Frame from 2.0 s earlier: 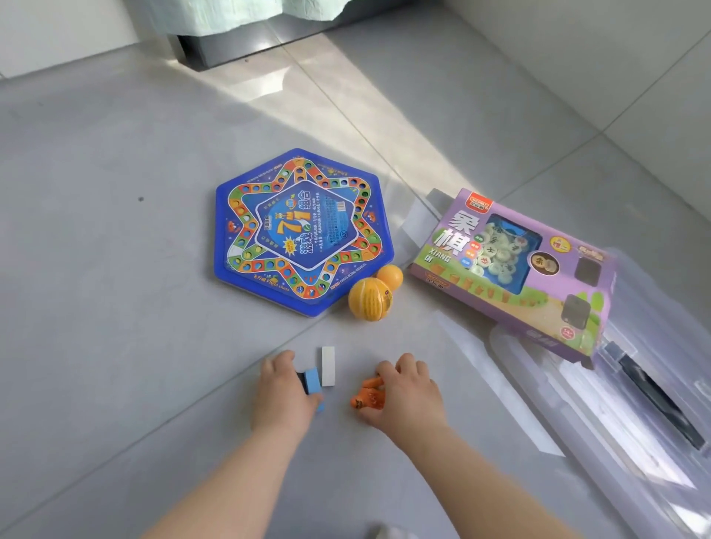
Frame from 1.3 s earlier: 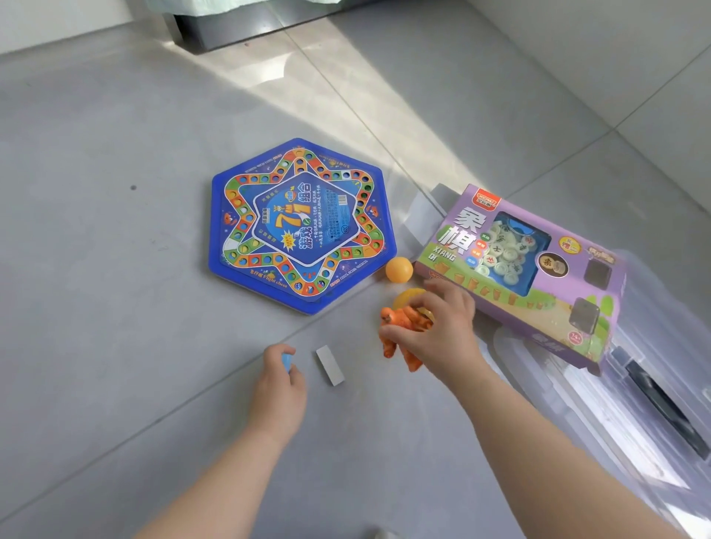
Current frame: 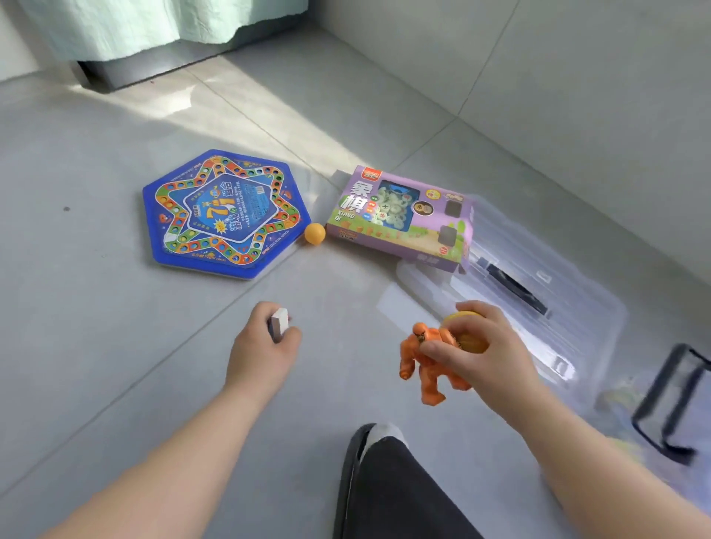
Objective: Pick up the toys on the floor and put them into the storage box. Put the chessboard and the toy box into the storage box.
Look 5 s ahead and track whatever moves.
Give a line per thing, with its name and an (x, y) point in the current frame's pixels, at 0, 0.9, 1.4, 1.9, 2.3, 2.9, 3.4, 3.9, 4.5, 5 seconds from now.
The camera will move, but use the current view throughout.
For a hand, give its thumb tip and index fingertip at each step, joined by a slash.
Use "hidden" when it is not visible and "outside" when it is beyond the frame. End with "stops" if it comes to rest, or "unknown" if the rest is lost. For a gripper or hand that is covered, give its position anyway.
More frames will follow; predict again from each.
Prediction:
orange action figure: (431, 360) outside outside stops
larger yellow striped ball: (465, 332) outside outside stops
small orange ball: (314, 233) (314, 233) (314, 233) (314, 233) (314, 233) (310, 241) (314, 266) (349, 267) (599, 361) outside
blue hexagonal chessboard: (227, 211) (227, 211) (227, 211) (227, 211) (227, 211) (237, 240) (238, 282) (243, 269) (346, 288) (465, 303)
left hand: (294, 321)/(292, 315) outside (624, 423)/(607, 410) (227, 332)/(227, 306) (214, 269)/(201, 234) (230, 278)/(217, 250) (174, 283)/(160, 289) (129, 266)/(120, 264) (275, 332)/(275, 334) (434, 341)/(449, 347)
right hand: (421, 343)/(436, 341) outside outside (458, 331)/(441, 308) (343, 308)/(333, 273) (304, 237)/(301, 224) (291, 240)/(299, 242) (318, 245)/(316, 240) (575, 328)/(571, 342) outside

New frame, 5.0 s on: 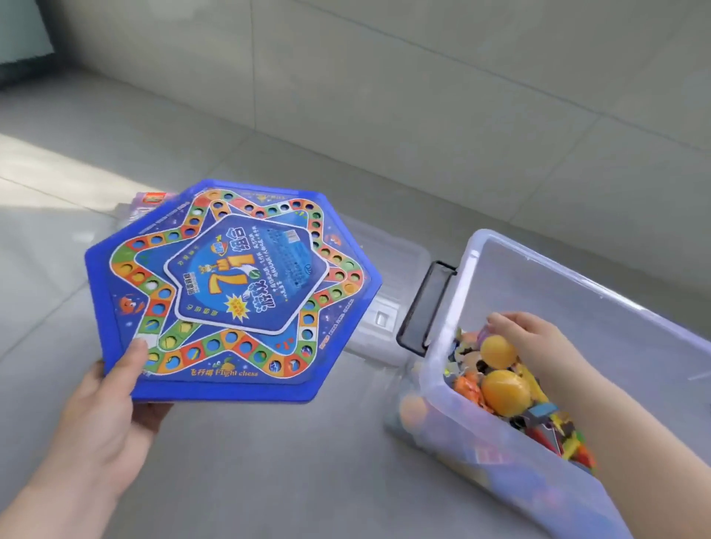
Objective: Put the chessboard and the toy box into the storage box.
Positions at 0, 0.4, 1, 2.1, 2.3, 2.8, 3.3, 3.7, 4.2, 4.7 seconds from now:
blue hexagonal chessboard: (237, 287) (444, 262) hidden (461, 401) (462, 406) (453, 425) stops
purple xiangqi toy box: (150, 202) (150, 202) (150, 202) (150, 202) (150, 202) (150, 202) (150, 202) (123, 193) (117, 198) (203, 213)
clear plastic storage box: (567, 389) (567, 389) (571, 383) (497, 394) (494, 386) (484, 379) stops
left hand: (147, 331)/(153, 330) (374, 266)/(370, 274) (435, 353)/(437, 308) (326, 360)/(320, 304) (322, 363)/(321, 302) (49, 396)/(79, 362) outside outside/(3, 355) (13, 376)/outside outside/(24, 267)
right hand: (485, 310)/(475, 314) (562, 293)/(507, 284) unknown

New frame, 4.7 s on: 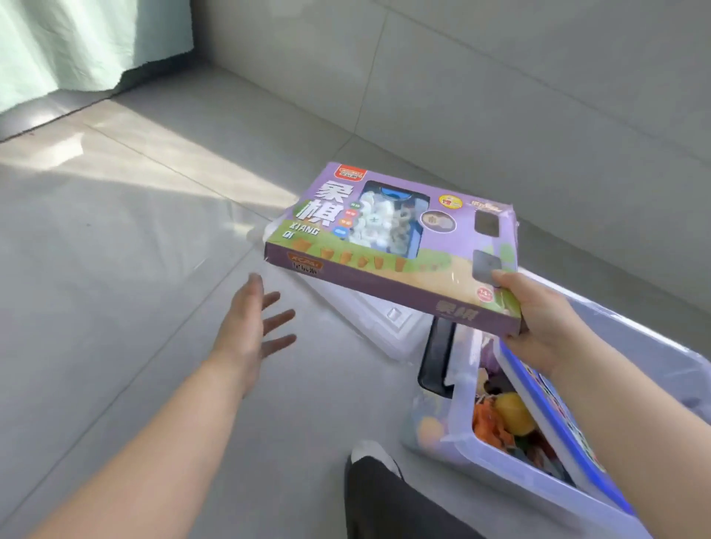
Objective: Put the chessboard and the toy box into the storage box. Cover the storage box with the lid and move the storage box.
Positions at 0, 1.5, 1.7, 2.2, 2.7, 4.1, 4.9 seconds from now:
purple xiangqi toy box: (398, 242) (604, 410) (587, 349) stops
clear lid with black handle: (372, 313) (372, 313) (372, 313) (372, 313) (414, 272) (323, 456) (459, 451)
left hand: (259, 270)/(272, 268) (607, 376)/(560, 355) (417, 311)/(414, 300) (359, 337)/(352, 321) (382, 335)/(385, 301) (289, 414)/(296, 377) (322, 390)/(336, 358)
right hand: (485, 272)/(479, 271) (710, 479)/(620, 390) (530, 523)/(508, 429) (496, 394)/(475, 354) (498, 353)/(490, 330) (498, 383)/(499, 355) (587, 331)/(563, 312)

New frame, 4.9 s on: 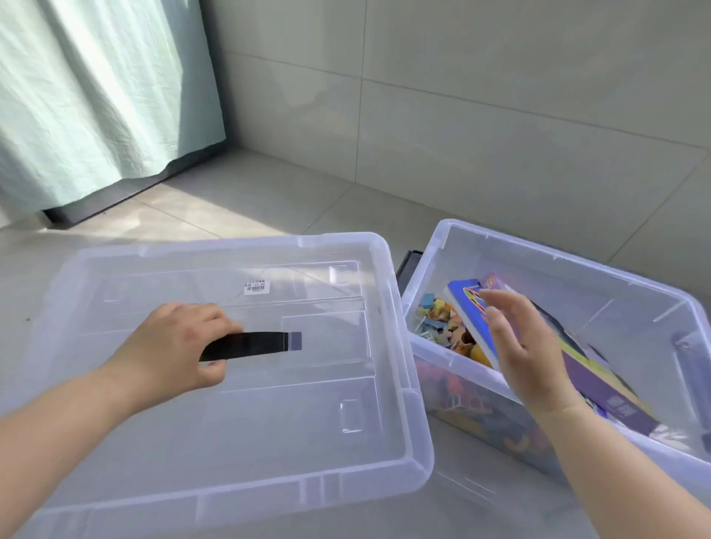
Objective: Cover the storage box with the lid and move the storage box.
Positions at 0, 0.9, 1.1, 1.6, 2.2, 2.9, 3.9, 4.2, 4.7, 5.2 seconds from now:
blue hexagonal chessboard: (483, 313) (483, 313) (483, 313) (483, 313) (483, 313) (483, 313) outside hidden hidden hidden
purple xiangqi toy box: (578, 361) (578, 361) (578, 361) (578, 361) (578, 361) (578, 361) outside hidden hidden hidden
clear lid with black handle: (228, 356) (512, 335) (522, 326) (534, 329) (536, 327) (541, 326) outside hidden hidden hidden
clear plastic storage box: (561, 361) (561, 361) (561, 361) (561, 361) (561, 361) (547, 363) outside hidden hidden hidden
left hand: (219, 362)/(241, 339) (548, 321)/(567, 303) (557, 309)/(571, 293) (565, 308)/(566, 291) (450, 279)/(413, 283) (431, 273)/(412, 283) (444, 186)/(446, 164) unknown
right hand: (478, 302)/(470, 292) (709, 373)/(697, 371) outside/(700, 354) outside/(700, 351) (681, 346)/(703, 379) (708, 349)/outside outside unknown

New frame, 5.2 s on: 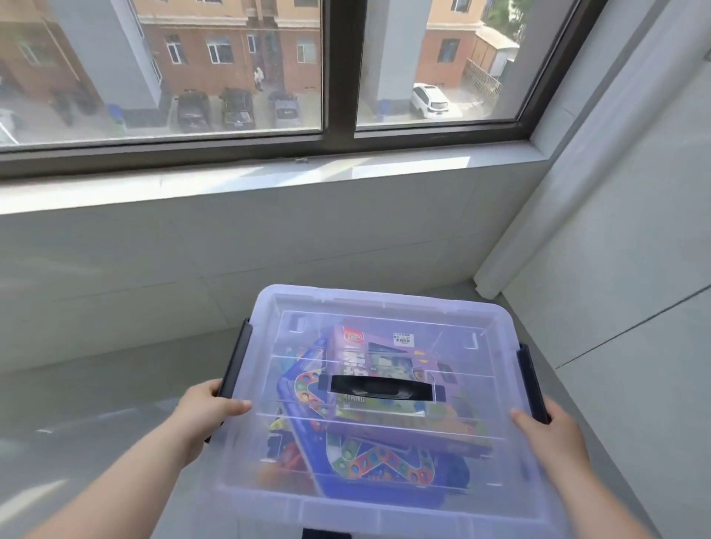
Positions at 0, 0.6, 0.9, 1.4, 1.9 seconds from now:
blue hexagonal chessboard: (367, 433) (391, 341) (395, 335) (396, 327) (396, 321)
purple xiangqi toy box: (402, 387) (407, 322) (408, 320) (404, 309) (402, 303)
clear lid with black handle: (381, 400) (401, 325) (405, 320) (402, 312) (403, 306)
clear plastic storage box: (378, 420) (401, 337) (405, 331) (402, 323) (402, 317)
left hand: (248, 408)/(249, 397) (344, 332)/(334, 313) (351, 321)/(342, 306) (377, 320)/(368, 322) (382, 316)/(368, 323)
right hand: (510, 411)/(509, 403) (459, 320)/(463, 311) (455, 316)/(458, 306) (457, 308)/(460, 295) (456, 295)/(456, 282)

